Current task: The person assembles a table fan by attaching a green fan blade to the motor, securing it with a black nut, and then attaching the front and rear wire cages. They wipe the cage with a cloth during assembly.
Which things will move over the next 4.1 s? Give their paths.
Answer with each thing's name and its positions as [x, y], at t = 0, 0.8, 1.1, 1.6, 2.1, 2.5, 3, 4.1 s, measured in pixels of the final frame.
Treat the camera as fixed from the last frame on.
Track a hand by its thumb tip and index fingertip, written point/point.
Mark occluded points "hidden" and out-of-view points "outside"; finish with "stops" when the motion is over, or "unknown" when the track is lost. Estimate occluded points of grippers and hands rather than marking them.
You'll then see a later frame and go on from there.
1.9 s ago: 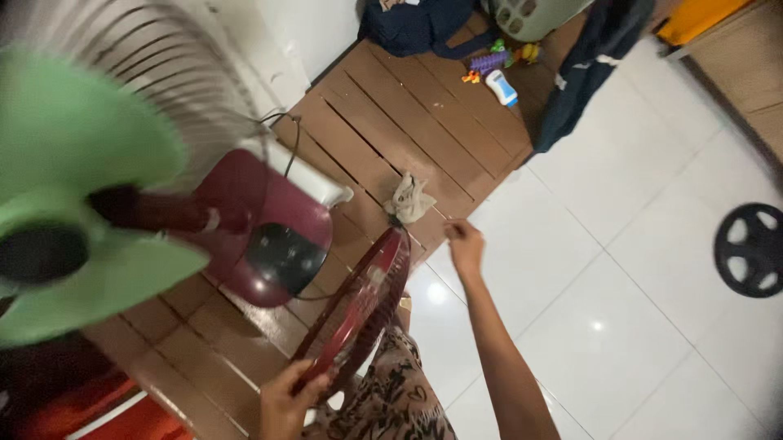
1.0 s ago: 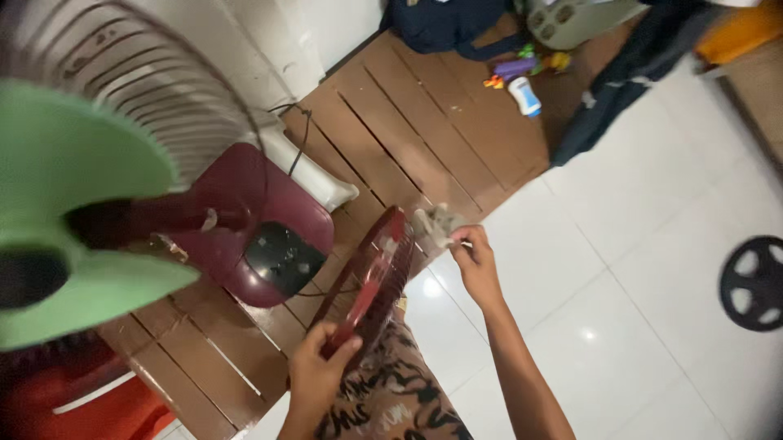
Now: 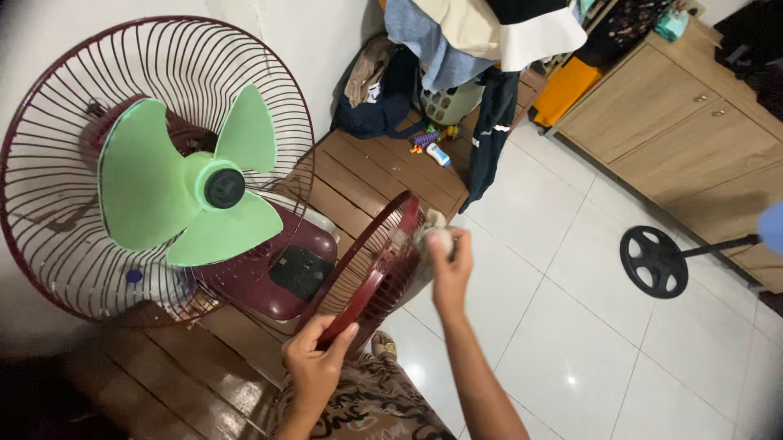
maroon front fan cage: [367, 271] [373, 282] [370, 284] [366, 288] [360, 296] [361, 299] [367, 300] [382, 300]
grayish-beige cloth: [432, 237] [418, 244] [419, 251] [426, 245] [412, 254] [417, 269] [421, 253] [437, 250]
left hand: [352, 324]/[348, 323] [354, 334]/[352, 332] [358, 333]/[355, 333] [359, 336]/[357, 333] [364, 341]/[358, 335] [367, 341]/[359, 334] [367, 334]/[361, 328] [363, 338]/[359, 335]
right hand: [432, 239]/[438, 237] [419, 259]/[417, 258] [421, 261]/[424, 250] [435, 242]/[435, 240] [410, 265]/[411, 258] [417, 280]/[418, 267] [413, 249]/[415, 246] [443, 232]/[442, 238]

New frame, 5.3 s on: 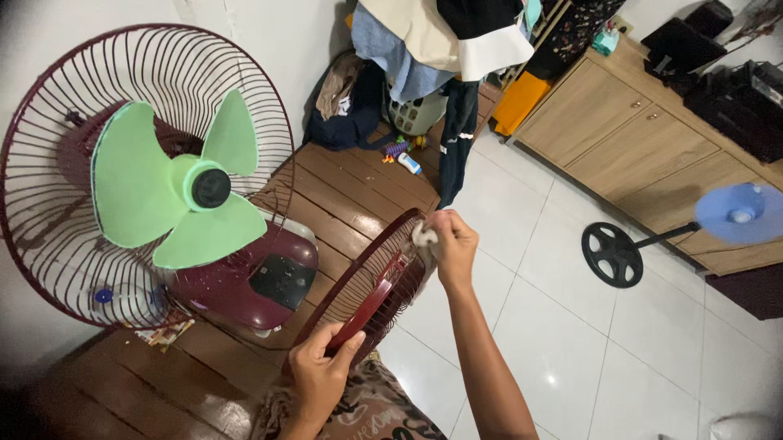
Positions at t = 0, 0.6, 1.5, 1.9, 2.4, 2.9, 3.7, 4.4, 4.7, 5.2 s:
maroon front fan cage: [367, 291] [359, 297] [376, 291] [376, 290] [376, 294] [383, 294] [387, 286] [389, 285] [396, 274] [387, 285]
grayish-beige cloth: [425, 242] [416, 231] [415, 253] [428, 265] [400, 279] [425, 260] [442, 267] [417, 256] [464, 261] [426, 254]
left hand: [358, 333]/[354, 333] [360, 331]/[354, 326] [359, 330]/[355, 332] [360, 332]/[356, 332] [358, 332]/[354, 334] [356, 335]/[351, 333] [324, 280]/[369, 299] [362, 297]/[376, 303] [347, 291]/[352, 307] [337, 305]/[341, 322]
right hand: [435, 218]/[426, 229] [416, 224]/[415, 209] [421, 258]/[406, 238] [440, 263]/[430, 238] [393, 270]/[394, 268] [433, 246]/[435, 243] [446, 250]/[445, 248] [421, 263]/[423, 263] [489, 232]/[488, 229] [430, 250]/[430, 245]

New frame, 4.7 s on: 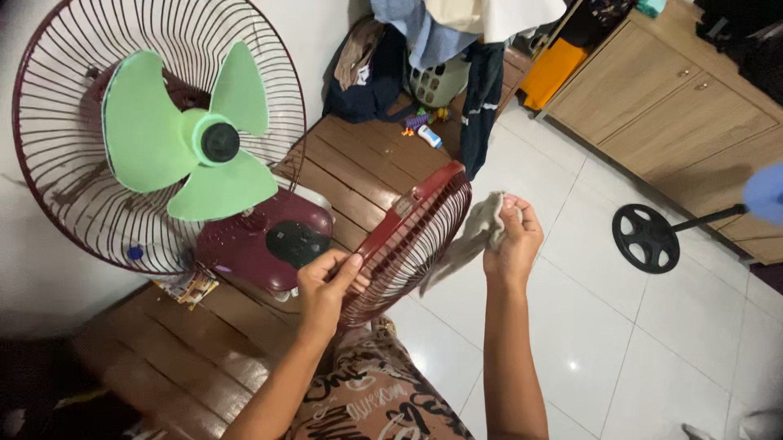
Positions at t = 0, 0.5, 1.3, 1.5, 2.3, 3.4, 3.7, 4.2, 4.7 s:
maroon front fan cage: [406, 244] [396, 256] [457, 265] [455, 265] [453, 256] [444, 258] [445, 258] [442, 256] [446, 240]
grayish-beige cloth: [477, 235] [437, 224] [530, 312] [526, 319] [515, 315] [494, 309] [497, 310] [493, 307] [493, 297]
left hand: [356, 259]/[361, 275] [346, 273]/[351, 290] [446, 371]/[448, 368] [445, 382]/[451, 373] [443, 389]/[446, 378] [443, 381]/[437, 374] [442, 382]/[438, 374] [445, 385]/[438, 371] [461, 299]/[454, 295]
right hand: [504, 205]/[503, 202] [440, 220]/[441, 215] [591, 275]/[550, 267] [585, 280]/[527, 270] [576, 282]/[516, 263] [560, 272]/[506, 257] [560, 273]/[506, 258] [559, 268]/[503, 255] [547, 273]/[520, 252]

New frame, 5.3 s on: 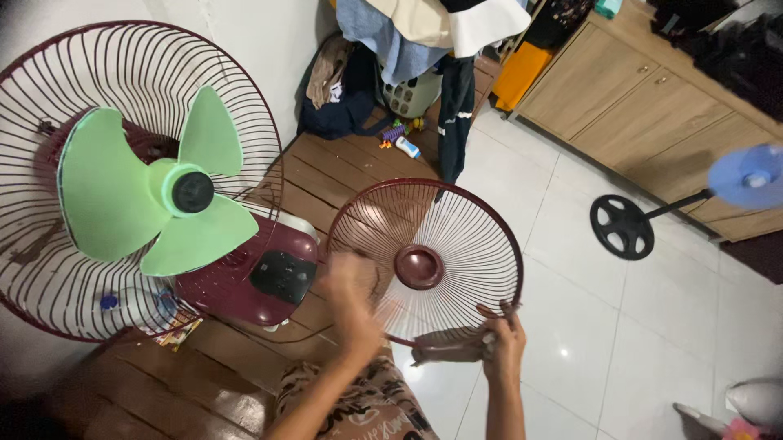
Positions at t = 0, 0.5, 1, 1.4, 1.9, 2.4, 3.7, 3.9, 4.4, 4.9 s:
maroon front fan cage: [422, 264] [421, 276] [436, 290] [431, 307] [442, 311] [447, 314] [436, 306] [439, 305] [425, 310] [421, 311]
grayish-beige cloth: [459, 348] [574, 337] [407, 267] [378, 288] [399, 307] [406, 305] [398, 268] [400, 273] [406, 269] [401, 276]
left hand: [402, 302]/[368, 270] [351, 324]/[340, 283] [353, 335]/[347, 291] [343, 346]/[341, 296] [341, 349]/[344, 309] [342, 352]/[344, 318] [335, 361]/[334, 297] [337, 358]/[335, 295] [330, 364]/[326, 298] [324, 368]/[318, 307]
right hand: [490, 318]/[489, 301] [634, 294]/[616, 284] [430, 235]/[432, 218] [361, 263]/[363, 246] [347, 267]/[348, 257] [350, 273]/[353, 271] [396, 218]/[395, 214] [401, 228]/[401, 214] [421, 209]/[427, 206] [399, 217]/[403, 213]

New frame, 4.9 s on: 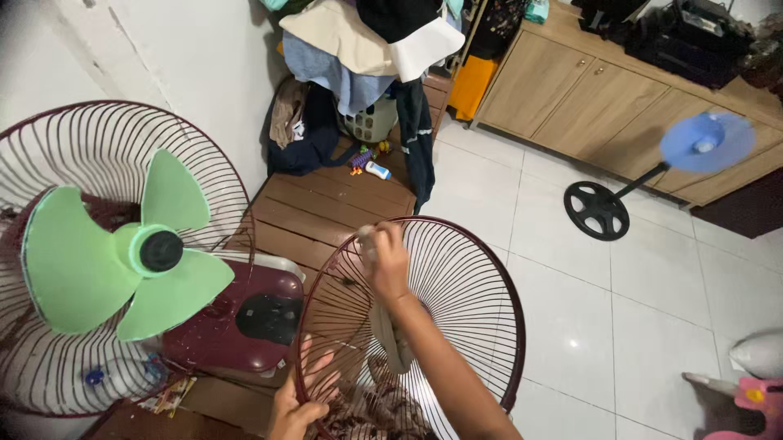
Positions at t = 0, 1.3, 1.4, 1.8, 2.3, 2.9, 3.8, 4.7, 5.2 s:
maroon front fan cage: [410, 330] [425, 316] [431, 326] [438, 327] [424, 326] [419, 333] [421, 337] [409, 331] [392, 316]
grayish-beige cloth: [382, 299] [433, 283] [427, 293] [423, 292] [396, 320] [381, 276] [395, 315] [373, 261] [422, 295]
left hand: [320, 406]/[307, 344] [306, 370]/[292, 310] [319, 357]/[303, 297] [340, 371]/[349, 308] [331, 390]/[342, 333] [330, 395]/[344, 333] [331, 397]/[342, 336] [321, 399]/[320, 324] [314, 394]/[300, 324]
right hand: [371, 243]/[374, 238] [433, 238]/[433, 218] [416, 252]/[413, 231] [397, 245]/[390, 220] [341, 289]/[343, 284] [367, 264]/[373, 260] [370, 279]/[366, 270] [377, 244]/[375, 237] [452, 252]/[454, 239]

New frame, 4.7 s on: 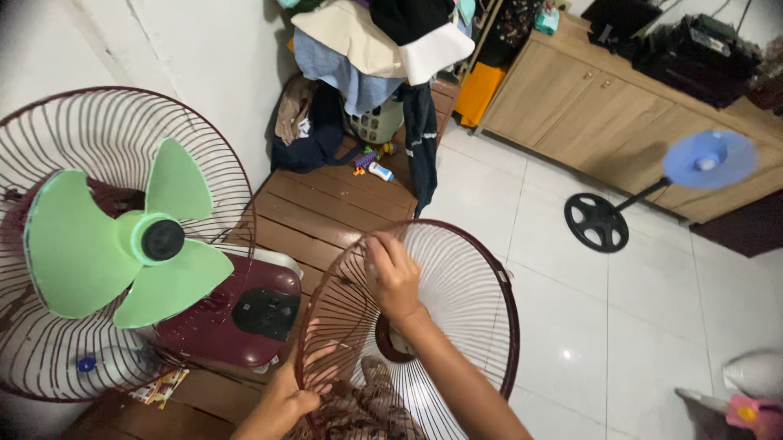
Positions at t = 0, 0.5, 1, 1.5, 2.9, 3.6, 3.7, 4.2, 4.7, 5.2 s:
maroon front fan cage: [405, 335] [388, 319] [345, 353] [332, 361] [348, 296] [332, 246] [331, 249] [289, 212] [261, 260] [221, 268]
grayish-beige cloth: [373, 263] [419, 300] [512, 194] [411, 208] [384, 249] [384, 249] hidden hidden hidden hidden
left hand: [313, 399]/[316, 324] [306, 393]/[295, 322] [288, 433]/[278, 399] outside/[282, 437] unknown
right hand: [378, 246]/[377, 239] [451, 258]/[454, 245] [536, 153]/[545, 151] [418, 173]/[423, 169] [396, 229]/[418, 248] [395, 123]/[388, 145] [389, 122]/[386, 147] [375, 93]/[357, 119] [366, 173]/[346, 178] [324, 163]/[295, 180]

